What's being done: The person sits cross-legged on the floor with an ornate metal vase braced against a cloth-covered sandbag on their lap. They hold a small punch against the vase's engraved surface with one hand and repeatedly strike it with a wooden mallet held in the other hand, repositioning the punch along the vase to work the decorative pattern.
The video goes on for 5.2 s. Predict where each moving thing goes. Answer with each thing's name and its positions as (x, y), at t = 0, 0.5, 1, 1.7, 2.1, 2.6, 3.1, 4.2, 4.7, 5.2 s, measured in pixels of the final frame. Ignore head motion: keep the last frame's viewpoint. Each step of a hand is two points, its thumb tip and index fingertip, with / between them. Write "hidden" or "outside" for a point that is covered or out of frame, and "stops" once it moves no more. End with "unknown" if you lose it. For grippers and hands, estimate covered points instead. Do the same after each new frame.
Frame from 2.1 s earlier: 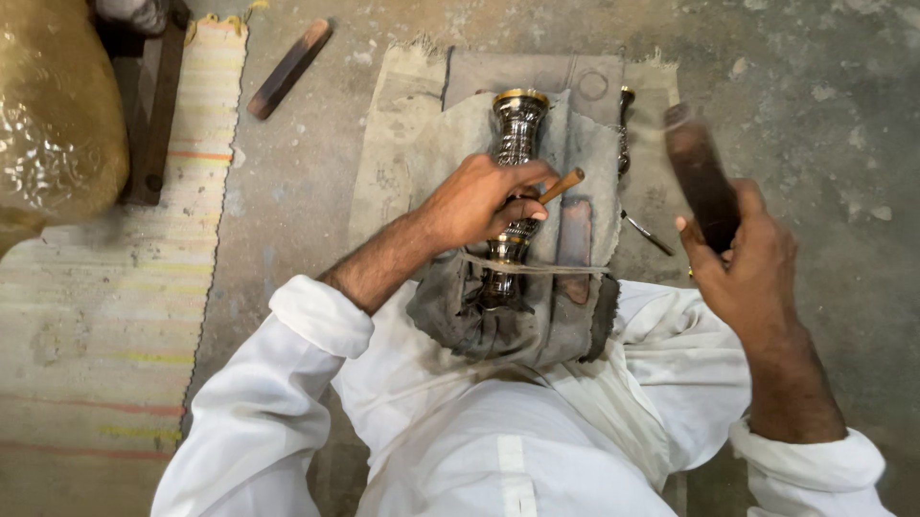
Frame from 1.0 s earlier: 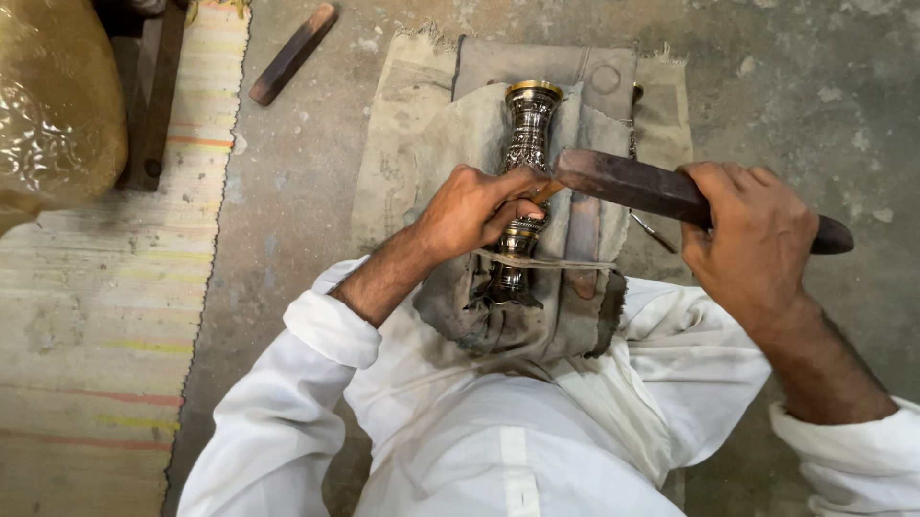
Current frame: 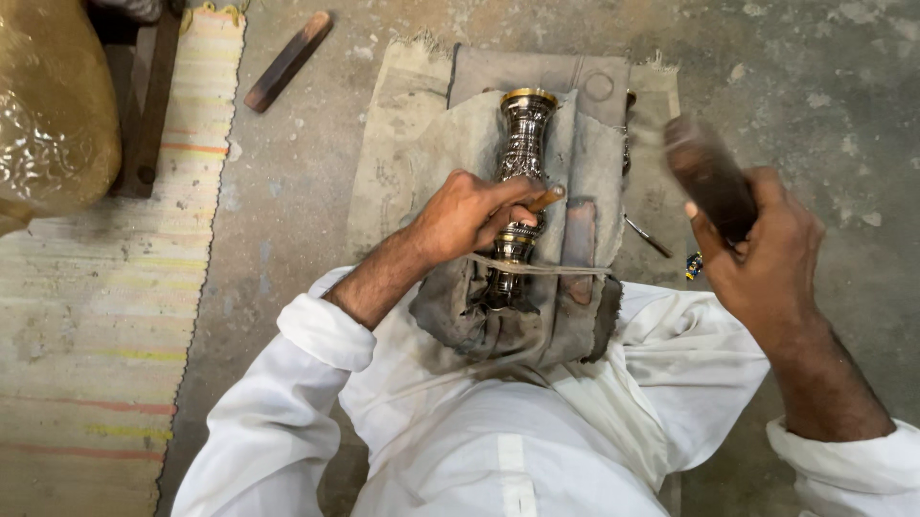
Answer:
dark wooden mallet stick: (719, 190) (721, 185) (680, 185) (705, 180) (714, 177) (697, 172) (702, 161) (622, 250) (595, 272) (632, 269)
small orange-brown punch: (540, 203) (544, 190) (521, 199) (514, 198) (517, 197) (523, 197) (524, 198) (584, 300) (512, 214) (548, 202)
left hand: (524, 215)/(540, 188) (540, 211)/(544, 179) (517, 213)/(529, 184) (513, 216)/(522, 190) (505, 213)/(521, 189) (502, 210)/(524, 189) (501, 210)/(523, 185) (540, 319)/(574, 283) (524, 241)/(522, 214) (546, 222)/(554, 188)
right hand: (699, 221)/(717, 197) (712, 202)/(717, 161) (663, 210)/(691, 190) (684, 185)/(680, 161) (686, 177)/(685, 151) (686, 178)/(693, 154) (699, 190)/(700, 157) (590, 275)/(599, 260) (565, 293)/(572, 277) (603, 294)/(611, 273)

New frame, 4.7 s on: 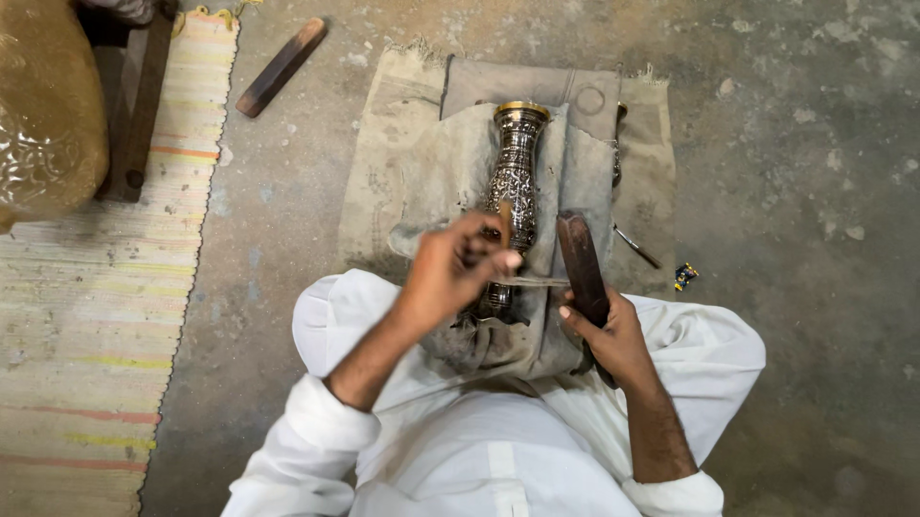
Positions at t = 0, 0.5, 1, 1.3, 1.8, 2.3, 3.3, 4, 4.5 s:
dark wooden mallet stick: (588, 287) (625, 284) (676, 236) (687, 214) (681, 233) (686, 237) (654, 239) (684, 208) (688, 208)
small orange-brown punch: (505, 230) (541, 219) (541, 218) (544, 215) (542, 215) (544, 210) (570, 186) stops
left hand: (516, 257)/(514, 230) (539, 239)/(546, 204) (538, 236)/(542, 206) (539, 235)/(540, 208) (537, 232)/(537, 208) (536, 227)/(542, 203) (560, 216)/(566, 181) stops
right hand: (558, 308)/(565, 292) (596, 309)/(603, 288) (671, 246)/(679, 211) (667, 241)/(687, 208) (669, 239)/(682, 215) (680, 243)/(690, 219) (635, 270)/(643, 246) (668, 224)/(683, 198) (672, 225)/(688, 199)

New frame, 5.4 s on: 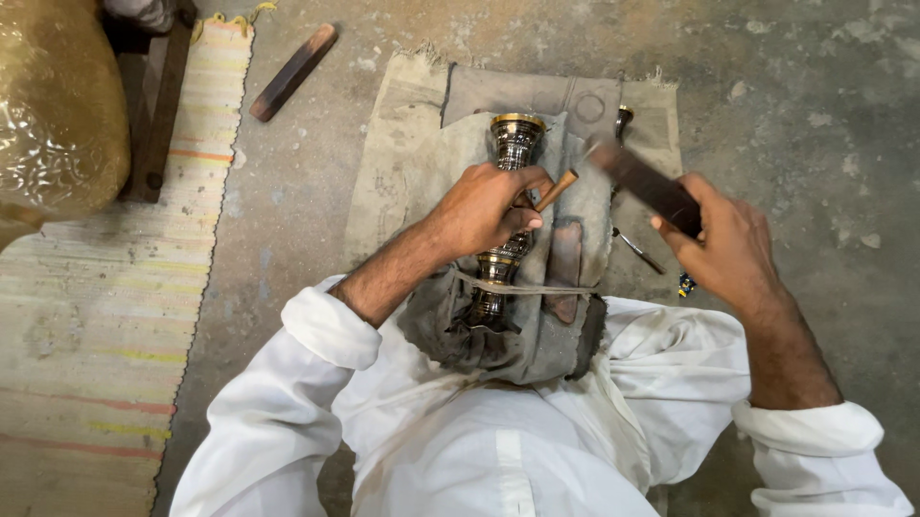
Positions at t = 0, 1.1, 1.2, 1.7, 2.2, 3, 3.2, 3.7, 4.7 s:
dark wooden mallet stick: (668, 201) (674, 186) (673, 189) (680, 192) (686, 178) (614, 373) (609, 375) (644, 336) (661, 272)
small orange-brown punch: (552, 194) (547, 188) (546, 189) (541, 187) (538, 183) (434, 250) (454, 247) (469, 241) (544, 249)
left hand: (542, 224)/(545, 193) (536, 218)/(541, 191) (536, 220)/(540, 191) (535, 217)/(538, 185) (531, 213)/(535, 179) (442, 267)/(447, 255) (460, 267)/(462, 254) (478, 265)/(472, 237) (535, 269)/(540, 243)
right hand: (658, 224)/(676, 202) (661, 207)/(679, 178) (663, 208)/(683, 178) (668, 209)/(679, 182) (671, 189)/(682, 161) (606, 360)/(621, 332) (596, 359)/(618, 320) (621, 331)/(619, 308) (652, 292)/(668, 256)

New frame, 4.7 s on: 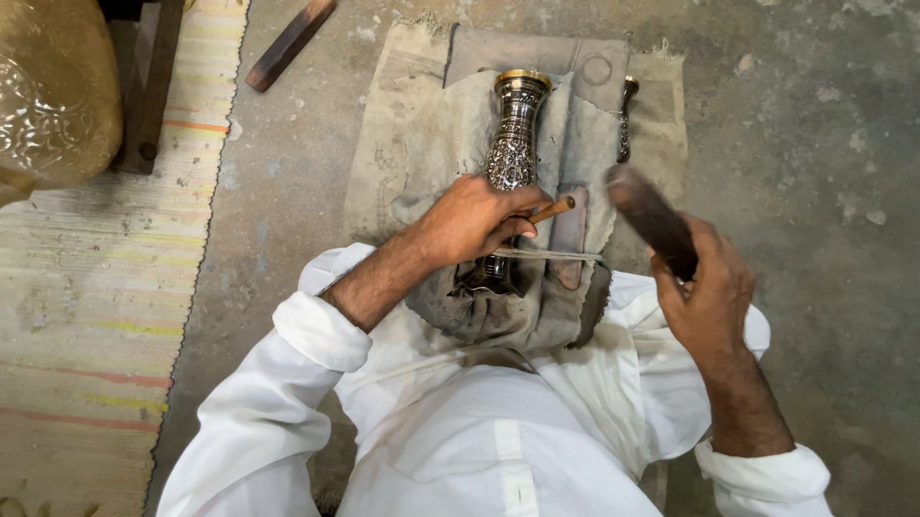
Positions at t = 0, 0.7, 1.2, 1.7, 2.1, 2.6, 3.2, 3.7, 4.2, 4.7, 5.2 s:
dark wooden mallet stick: (667, 237) (663, 245) (690, 237) (675, 254) (673, 193) (664, 190) (674, 203) (698, 210) (661, 174) (630, 161) (613, 162)
small orange-brown punch: (546, 213) (547, 213) (549, 216) (522, 201) (506, 205) (508, 206) (512, 209) (492, 206) (483, 213) (478, 217) (477, 225)
left hand: (537, 233)/(542, 206) (536, 232)/(545, 205) (535, 233)/(547, 208) (518, 223)/(529, 189) (506, 226)/(514, 191) (508, 227)/(515, 194) (501, 228)/(511, 197) (497, 220)/(501, 192) (484, 221)/(484, 195) (484, 228)/(483, 203) (478, 233)/(481, 206)
right hand: (657, 258)/(675, 219) (656, 260)/(676, 226) (666, 263)/(685, 233) (658, 269)/(665, 234) (649, 215)/(672, 192) (656, 219)/(650, 178) (663, 214)/(663, 181) (675, 233)/(657, 189) (632, 186)/(616, 146) (611, 171)/(598, 145) (610, 178)/(596, 154)

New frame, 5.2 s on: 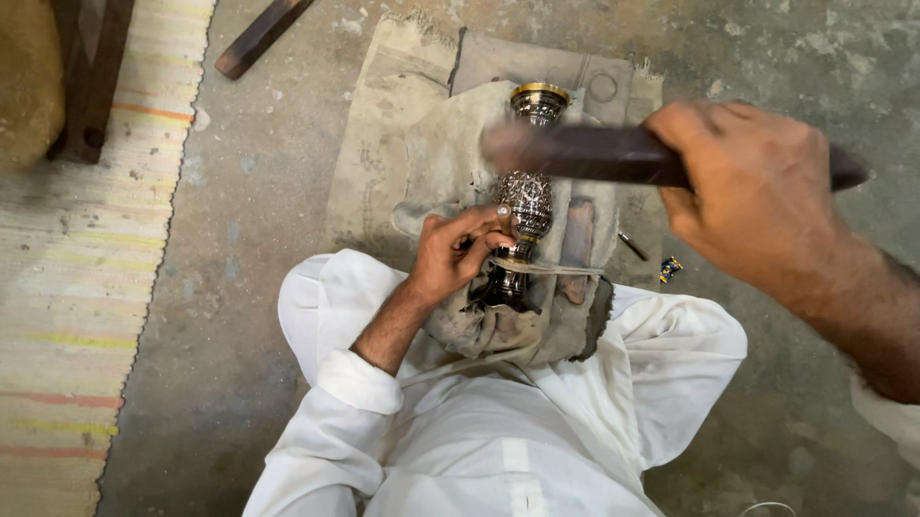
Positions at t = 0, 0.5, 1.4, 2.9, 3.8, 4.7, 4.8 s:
dark wooden mallet stick: (673, 157) (688, 180) (615, 280) (561, 290) (657, 268) (688, 262) (668, 278)
small orange-brown punch: (502, 223) (502, 226) (481, 206) (491, 212) (566, 232) stops
left hand: (501, 232)/(508, 202) (493, 229)/(508, 206) (493, 233)/(489, 205) (502, 240)/(498, 208) (552, 251)/(563, 223) stops
right hand: (667, 173)/(655, 147) (662, 187)/(657, 159) (588, 310)/(596, 292) (524, 311)/(540, 294) (649, 285)/(668, 250) (655, 290)/(682, 266) (659, 293)/(676, 261)

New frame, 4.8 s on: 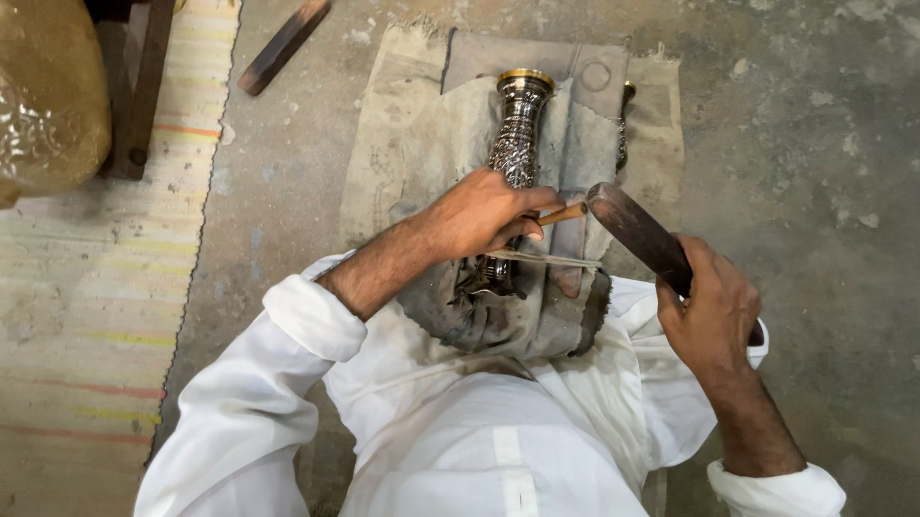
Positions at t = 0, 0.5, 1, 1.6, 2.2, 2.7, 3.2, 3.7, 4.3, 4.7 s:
dark wooden mallet stick: (670, 258) (655, 251) (677, 219) (677, 220) (687, 228) (714, 223) (683, 173) (646, 146) (662, 157) (678, 159)
small orange-brown punch: (558, 215) (530, 209) (529, 208) (528, 208) (525, 209) (509, 202) (491, 204) stops
left hand: (536, 233)/(556, 204) (526, 234)/(531, 198) (522, 232)/(526, 196) (519, 229)/(526, 195) (510, 226)/(526, 193) (507, 224)/(513, 191) (492, 219)/(492, 185) stops
right hand: (661, 274)/(677, 240) (644, 270)/(658, 241) (667, 238)/(666, 190) (668, 226)/(681, 189) (677, 242)/(674, 199) (686, 244)/(672, 196) (646, 186)/(638, 152) (639, 164)/(635, 140) (651, 164)/(641, 139) (651, 155)/(640, 138)

